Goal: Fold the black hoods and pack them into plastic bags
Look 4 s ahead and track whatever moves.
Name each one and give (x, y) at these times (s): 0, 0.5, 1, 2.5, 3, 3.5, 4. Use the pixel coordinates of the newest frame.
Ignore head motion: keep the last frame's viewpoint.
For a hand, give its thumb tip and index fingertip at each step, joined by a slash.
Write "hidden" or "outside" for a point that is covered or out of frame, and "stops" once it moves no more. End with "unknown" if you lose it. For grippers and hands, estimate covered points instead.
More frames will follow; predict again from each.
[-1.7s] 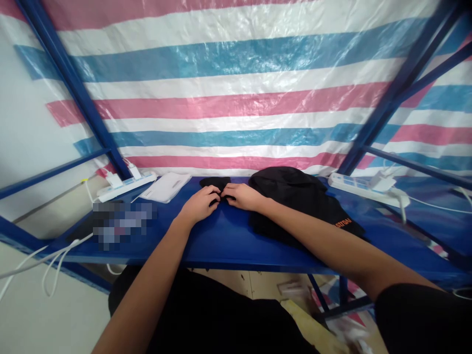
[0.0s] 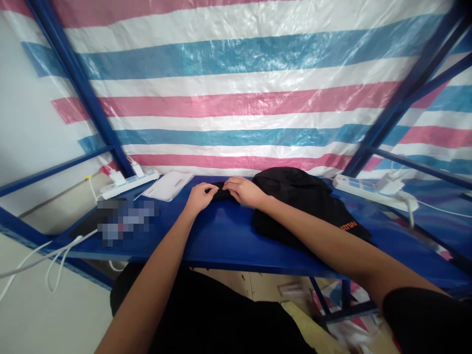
small black fabric hood: (222, 194) (224, 193) (227, 195) (228, 193) (222, 185) (230, 179) (222, 184)
clear plastic bag: hidden hidden hidden hidden hidden (169, 185) (201, 188)
left hand: (216, 189)/(219, 190) (225, 199)/(225, 189) (225, 193)/(224, 193) (222, 206)/(223, 178) (209, 195)/(207, 175) (179, 185)/(179, 188) (204, 192)/(204, 178)
right hand: (228, 192)/(221, 191) (226, 196)/(223, 190) (228, 191)/(228, 193) (226, 199)/(223, 185) (226, 193)/(224, 180) (231, 182)/(234, 173) (226, 187)/(225, 175)

